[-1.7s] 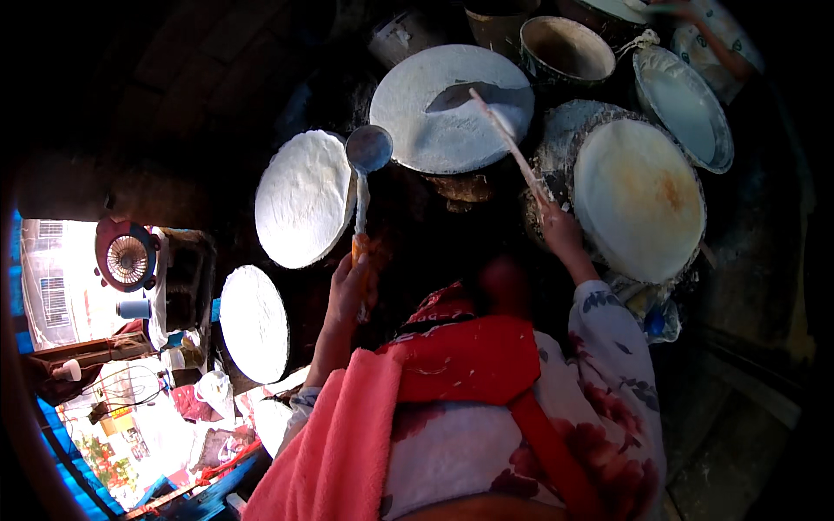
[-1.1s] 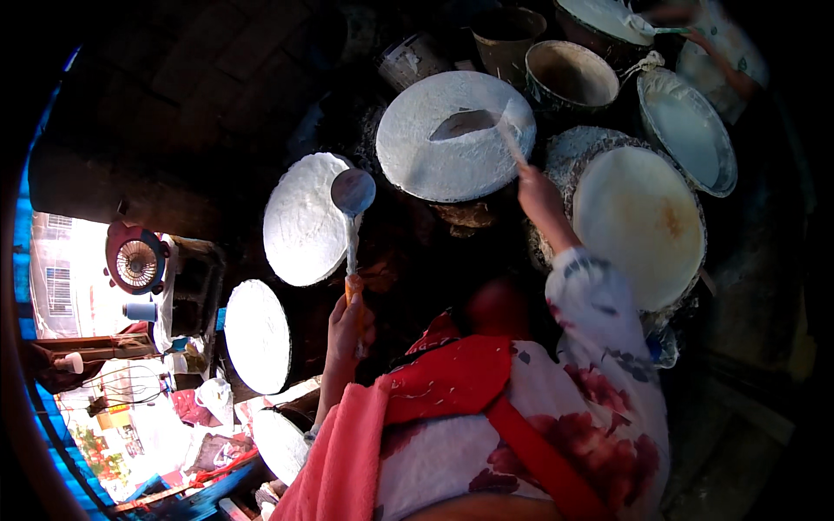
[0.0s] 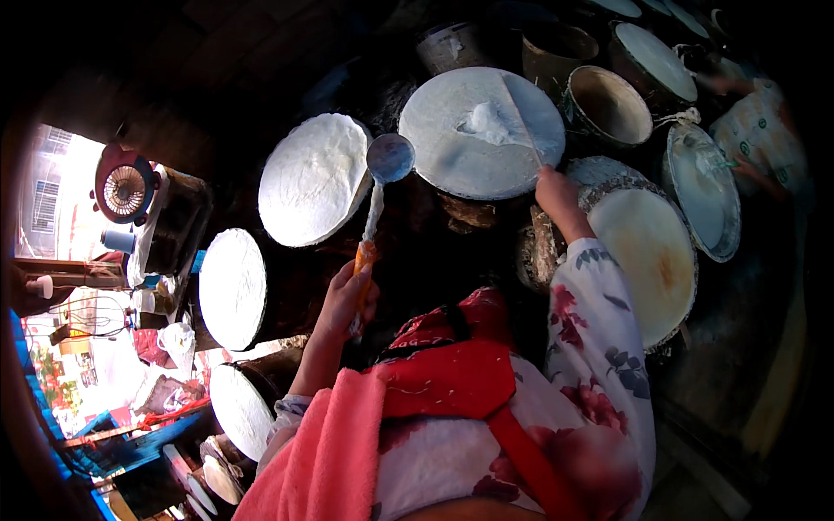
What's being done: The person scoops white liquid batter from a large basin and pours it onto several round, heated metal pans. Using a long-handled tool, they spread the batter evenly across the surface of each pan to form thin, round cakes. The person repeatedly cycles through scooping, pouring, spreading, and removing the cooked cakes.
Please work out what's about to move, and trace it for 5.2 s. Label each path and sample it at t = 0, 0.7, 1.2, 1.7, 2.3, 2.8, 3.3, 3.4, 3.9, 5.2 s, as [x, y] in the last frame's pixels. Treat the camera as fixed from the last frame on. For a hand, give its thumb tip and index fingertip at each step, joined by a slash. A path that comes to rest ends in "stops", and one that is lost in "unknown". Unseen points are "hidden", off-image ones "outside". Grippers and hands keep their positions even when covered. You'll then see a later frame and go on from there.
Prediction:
metal ladle with orange handle: [374, 215] [385, 180] [405, 157] [400, 159] [328, 158] [252, 278] [230, 286] [224, 285] [208, 263] [285, 303]
long spreading spatula with orange handle: [526, 130] [544, 174] [495, 168] [449, 184] [520, 150] [487, 175] [373, 120] [366, 115] [314, 80] [547, 211]
thin round white cake: [314, 178] [314, 178] [314, 178] [314, 178] [314, 178] [314, 178] [314, 178] [311, 182] [259, 177] [634, 259]
left hand: [368, 265]/[376, 264] [381, 222]/[384, 224] [400, 193]/[402, 191] [395, 190]/[400, 193] [312, 202]/[339, 185] [252, 307]/[265, 292] [232, 320]/[244, 304] [227, 320]/[239, 305] [210, 290]/[223, 281] [279, 343]/[295, 323]
right hand: [540, 181]/[541, 180] [528, 245]/[534, 244] [479, 223]/[485, 220] [446, 223]/[453, 228] [518, 200]/[521, 203] [507, 206]/[517, 211] [384, 153]/[398, 153] [372, 148]/[390, 148] [322, 137]/[332, 141] [578, 276]/[590, 274]

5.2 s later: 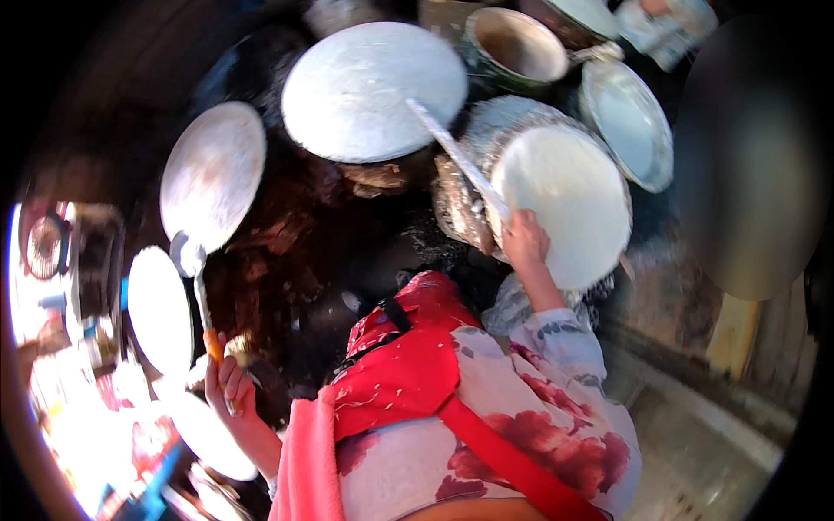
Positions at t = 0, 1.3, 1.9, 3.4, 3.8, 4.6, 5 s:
metal ladle with orange handle: [203, 310] [429, 503] [448, 511] outside [248, 454] [217, 142] [195, 147]
long spreading spatula with orange handle: [463, 162] [394, 418] [390, 433] [360, 409] [318, 268] [279, 148] [254, 137]
left hand: [208, 354]/[218, 329] [449, 493]/[449, 494] [464, 505]/[460, 505] outside [276, 477]/[274, 458] [238, 181]/[221, 169] [211, 191]/[194, 172]
right hand: [502, 225]/[516, 222] [424, 395]/[421, 392] [410, 409]/[410, 403] [410, 393]/[418, 386] [363, 293]/[359, 294] [290, 179]/[294, 174] [264, 178]/[270, 170]

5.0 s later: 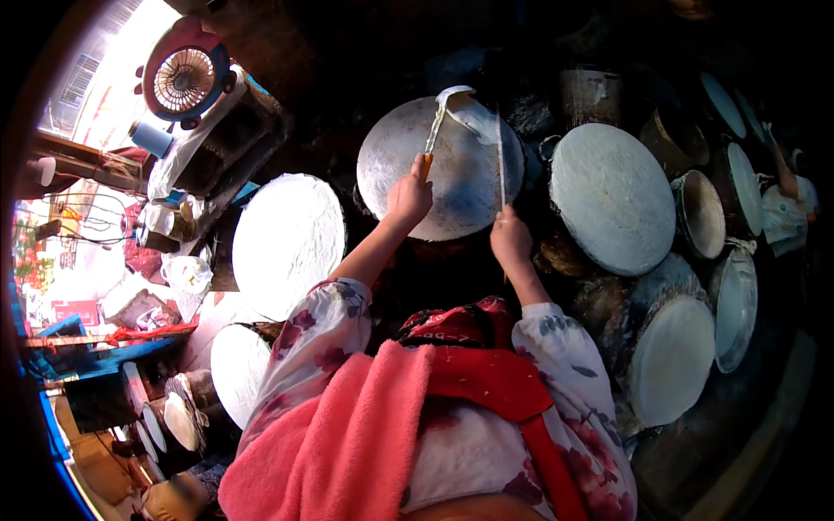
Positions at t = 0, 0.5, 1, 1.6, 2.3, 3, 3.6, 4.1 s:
metal ladle with orange handle: [434, 133] [388, 146] [355, 184] [343, 221] [335, 216] [339, 248] [381, 267] [319, 240]
long spreading spatula with orange handle: [502, 169] [460, 152] [481, 129] [432, 151] [422, 178] [427, 182] [483, 204] [395, 240]
left hand: [428, 186]/[418, 155] [389, 200]/[372, 171] [371, 238]/[346, 214] [364, 269]/[344, 249] [367, 270]/[347, 254] [368, 298]/[352, 284] [394, 336]/[374, 307] [338, 307]/[322, 280]
right hand: [494, 214]/[498, 208] [480, 198]/[483, 193] [498, 175]/[496, 164] [485, 174]/[477, 160] [487, 184]/[472, 174] [486, 185]/[481, 181] [538, 246]/[533, 240] [421, 285]/[424, 287]

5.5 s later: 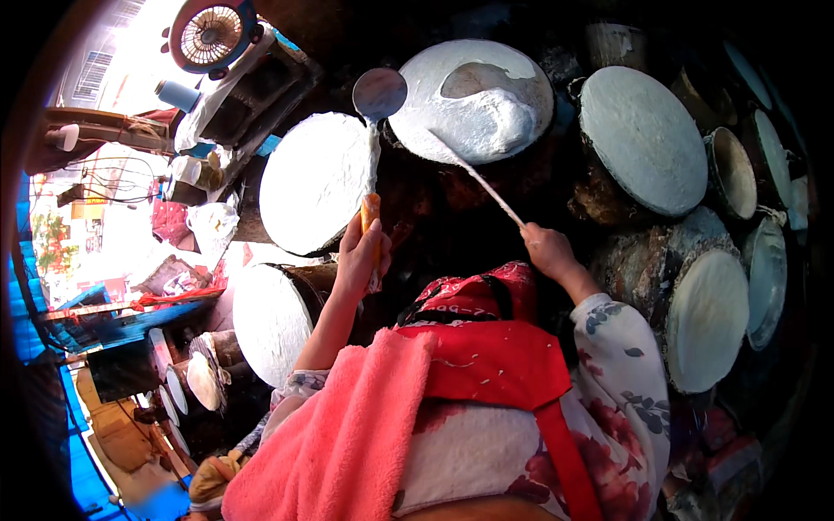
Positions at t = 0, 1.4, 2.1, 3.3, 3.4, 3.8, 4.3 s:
metal ladle with orange handle: [373, 169] [400, 145] [402, 142] [396, 127] [401, 125] [403, 133] [365, 130]
long spreading spatula with orange handle: [486, 186] [529, 114] [518, 103] [515, 107] [482, 119] [455, 135] [464, 75]
left hand: [378, 218]/[383, 211] [400, 194]/[406, 187] [395, 182]/[407, 181] [405, 162]/[405, 164] [408, 160]/[408, 163] [407, 160]/[412, 164] [361, 169]/[380, 158]
right hand: [533, 223]/[537, 226] [541, 151]/[544, 155] [542, 138]/[542, 139] [516, 160]/[519, 165] [501, 170]/[506, 173] [481, 182]/[488, 187] [500, 134]/[507, 142]

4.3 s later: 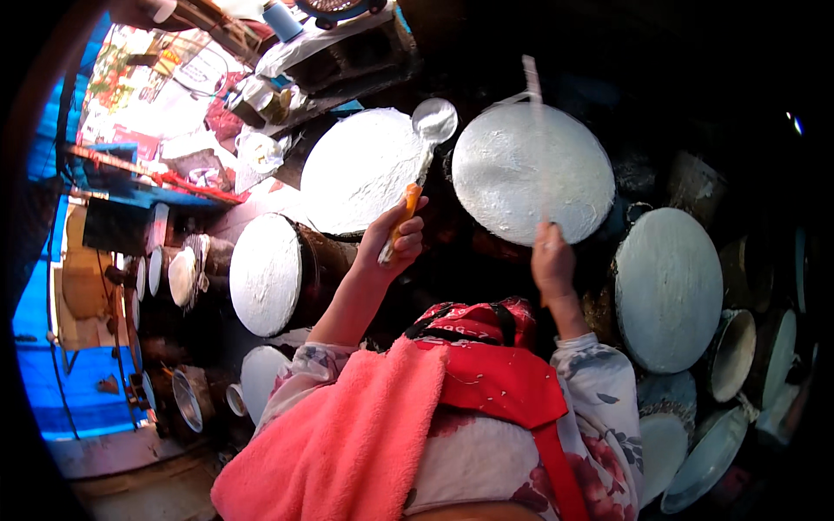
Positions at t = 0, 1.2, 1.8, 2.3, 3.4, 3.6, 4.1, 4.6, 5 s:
metal ladle with orange handle: [422, 169] [344, 348] [314, 372] [304, 342] [288, 330] [339, 337] [448, 361] [484, 390] [503, 401]
long spreading spatula with orange handle: [540, 156] [522, 271] [539, 287] [444, 130] [562, 205] [720, 439] [691, 437] [659, 415] [616, 484]
thin round white cake: [362, 171] [362, 171] [362, 171] [367, 170] [406, 270] [611, 427] [663, 508] [620, 493] [617, 508]
left hand: [401, 203]/[422, 201] [339, 382]/[352, 374] [317, 398]/[330, 391] [309, 383]/[319, 371] [290, 371]/[301, 357] [318, 372]/[333, 361] [403, 383]/[422, 378] [427, 398]/[451, 404] [453, 403]/[471, 412]
right hand: [540, 228]/[543, 236] [533, 309]/[544, 310] [533, 325]/[543, 326] [446, 169]/[455, 175] [516, 260]/[521, 247] [681, 442]/[683, 433] [668, 487]/[671, 483] [617, 442]/[620, 444] [560, 496]/[556, 497]

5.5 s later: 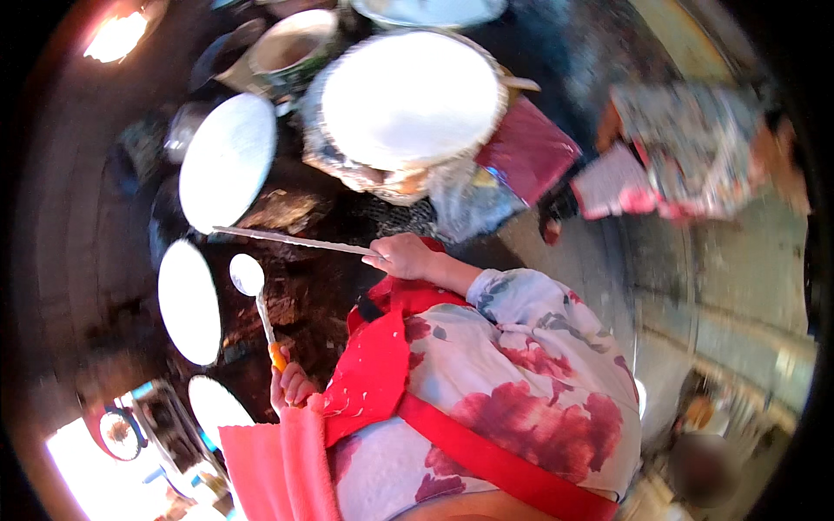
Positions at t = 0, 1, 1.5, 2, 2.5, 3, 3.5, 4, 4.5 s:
metal ladle with orange handle: [267, 323] [460, 476] [570, 428] [563, 405] [604, 472] [603, 452] outside [237, 487] [199, 403]
long spreading spatula with orange handle: [310, 242] [327, 398] [382, 409] [392, 393] [418, 449] [425, 451] [371, 421] [244, 372] [219, 362]
left hand: [275, 367]/[284, 349] [487, 456]/[467, 447] [570, 411]/[571, 407] [568, 392]/[565, 385] [619, 438]/[601, 446] [597, 434]/[595, 428] outside [259, 493]/[247, 481] [213, 396]/[215, 397]
right hand: [367, 261]/[382, 257] [344, 360]/[349, 345] [390, 361]/[383, 349] [409, 344]/[410, 336] [424, 401]/[423, 393] [429, 400]/[431, 390] [393, 383]/[399, 375] [262, 365]/[262, 367] [233, 360]/[236, 358]

